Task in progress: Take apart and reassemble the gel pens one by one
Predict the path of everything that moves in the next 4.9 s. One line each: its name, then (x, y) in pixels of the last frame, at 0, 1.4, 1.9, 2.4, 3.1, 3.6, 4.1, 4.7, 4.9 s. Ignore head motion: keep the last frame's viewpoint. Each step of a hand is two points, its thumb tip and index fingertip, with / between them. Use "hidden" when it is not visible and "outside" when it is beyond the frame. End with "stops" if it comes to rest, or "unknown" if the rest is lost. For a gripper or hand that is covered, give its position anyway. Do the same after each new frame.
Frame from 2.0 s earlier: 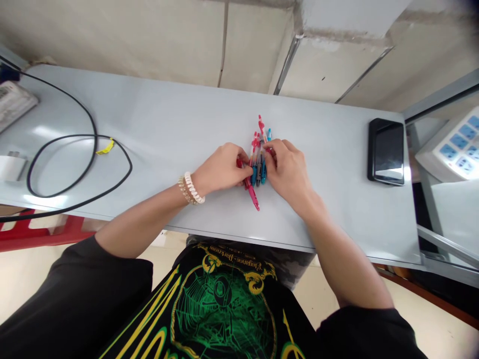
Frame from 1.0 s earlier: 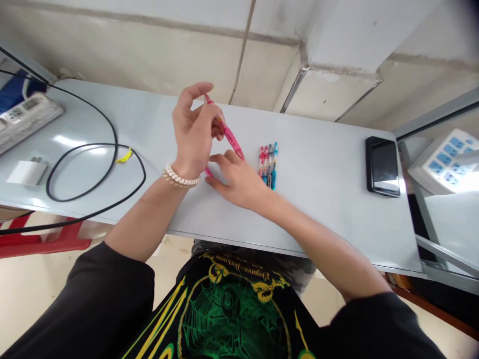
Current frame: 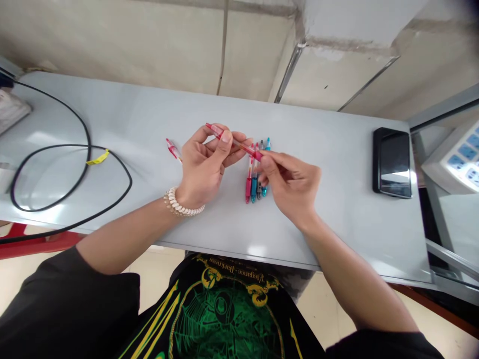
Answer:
pink gel pen: (237, 144) (260, 145) (252, 159) (242, 147) (242, 146) (236, 149) (167, 130) (170, 160) (187, 158)
pink gel pen: (177, 155) (177, 155) (177, 155) (177, 155) (177, 155) (177, 155) (177, 155) (177, 155) (207, 157)
left hand: (236, 126)/(228, 135) (218, 118)/(222, 127) (246, 135)/(237, 143) (239, 127)/(231, 139) (237, 124)/(229, 136) (232, 115)/(229, 124) (136, 73)/(153, 87) (186, 167)/(170, 145) (199, 167)/(194, 156)
right hand: (260, 161)/(254, 156) (275, 159)/(262, 153) (259, 169)/(259, 154) (266, 166)/(261, 160) (264, 167)/(262, 159) (257, 168)/(248, 184) (269, 159)/(267, 166) (268, 172)/(263, 167) (269, 175)/(264, 177)

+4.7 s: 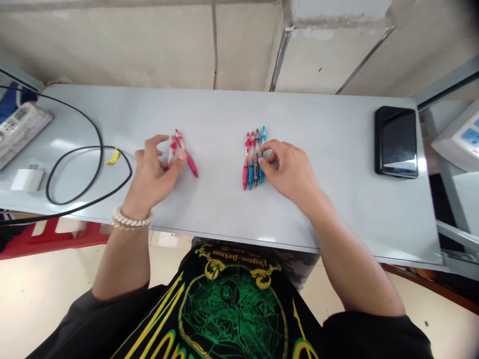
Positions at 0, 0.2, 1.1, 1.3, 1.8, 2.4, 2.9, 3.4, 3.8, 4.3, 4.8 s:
pink gel pen: (171, 154) (187, 151) (179, 145) (180, 136) (184, 124) (179, 133) stops
pink gel pen: (186, 154) (204, 147) (187, 134) stops
blue gel pen: (263, 155) (269, 150) (269, 153) (270, 151) (265, 134) (236, 139) (234, 139) (240, 144) (254, 138) (241, 147) (234, 141)
left hand: (187, 159)/(171, 139) (199, 158)/(194, 149) (182, 123)/(183, 123) (185, 116)/(181, 118) (191, 109)/(184, 112) (235, 123)/(226, 131) (235, 127)/(225, 133) (235, 123)/(227, 134) (212, 111)/(215, 124) (238, 127)/(231, 137) (231, 120)/(226, 135)
right hand: (264, 160)/(260, 155) (266, 163)/(262, 165) (268, 161)/(263, 163) (268, 161)/(263, 162) (267, 151)/(266, 147) (255, 151)/(245, 155) (249, 149)/(250, 148) (250, 153)/(244, 140) (265, 144)/(252, 140) (255, 155)/(248, 149) (255, 150)/(250, 145)

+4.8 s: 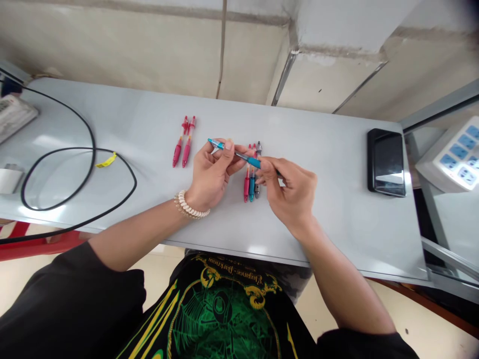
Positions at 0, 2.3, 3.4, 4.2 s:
blue gel pen: (239, 155) (176, 140) stops
gray gel pen: (257, 172) (261, 169) (240, 158) (242, 157)
right hand: (260, 165)/(255, 159) (267, 181)/(258, 177) (253, 173)/(252, 167) (254, 166)/(255, 165)

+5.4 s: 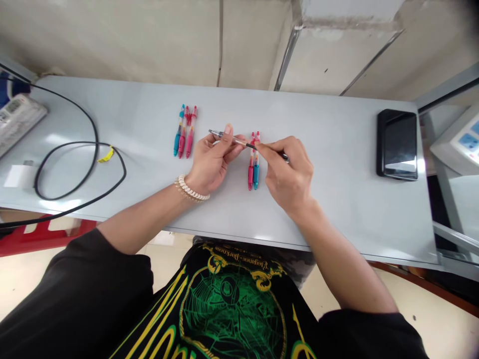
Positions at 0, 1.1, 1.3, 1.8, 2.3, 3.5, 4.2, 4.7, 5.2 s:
gray gel pen: (249, 146) (245, 143) (244, 142) (242, 143) (239, 141) (163, 126) (161, 131) stops
pink gel pen with teal grip: (257, 162) (257, 162) (257, 162) (257, 162) (257, 162) (256, 161) (272, 164) (247, 181) (239, 185)
left hand: (235, 122)/(233, 139) (241, 125)/(234, 136) (241, 124)/(232, 134) (241, 124)/(232, 134) (242, 124)/(231, 135) (153, 73)/(155, 94) (235, 133)/(228, 131) (253, 173)/(246, 170) (239, 176)/(234, 174)
right hand: (267, 151)/(248, 146) (263, 153)/(256, 145) (264, 152)/(256, 146) (265, 150)/(267, 143) (260, 153)/(262, 144) (265, 173)/(258, 171) (271, 177)/(269, 176) (262, 196)/(255, 191) (252, 204)/(256, 191)

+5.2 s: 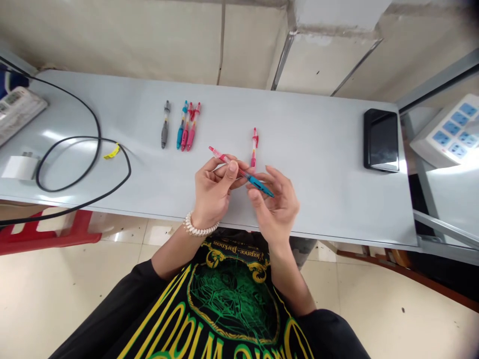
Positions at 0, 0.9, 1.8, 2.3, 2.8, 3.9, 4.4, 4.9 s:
pink gel pen with teal grip: (242, 172) (259, 123) (259, 124) (259, 129) (252, 122) (144, 118) (173, 129) (173, 127)
pink gel pen: (254, 153) (254, 153) (254, 153) (254, 153) (254, 153) (254, 153) (262, 158) (250, 130)
left hand: (242, 162)/(236, 163) (245, 97)/(238, 107) (246, 106)/(240, 115) (257, 115)/(250, 122) (252, 113)/(243, 119) (146, 70)/(143, 80) (179, 100)/(166, 107) (181, 106)/(168, 108)
right hand: (253, 190)/(257, 178) (262, 131)/(254, 127) (274, 133)/(260, 131) (268, 132)/(272, 126) (267, 132)/(268, 131) (250, 157)/(248, 142) (258, 168)/(257, 173) (251, 149)/(253, 145)

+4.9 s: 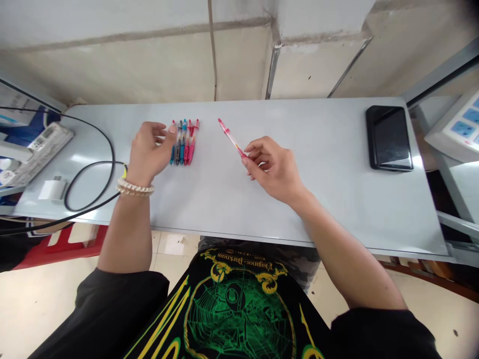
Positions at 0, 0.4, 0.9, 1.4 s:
pink gel pen: (236, 145) (226, 134) (224, 137) (226, 141)
left hand: (178, 125)/(168, 127) (237, 127)/(233, 130) (227, 127)/(223, 136) (231, 129)/(226, 140)
right hand: (244, 160)/(246, 155) (247, 144)/(244, 151) (246, 148)/(243, 149) (245, 150)/(244, 152)

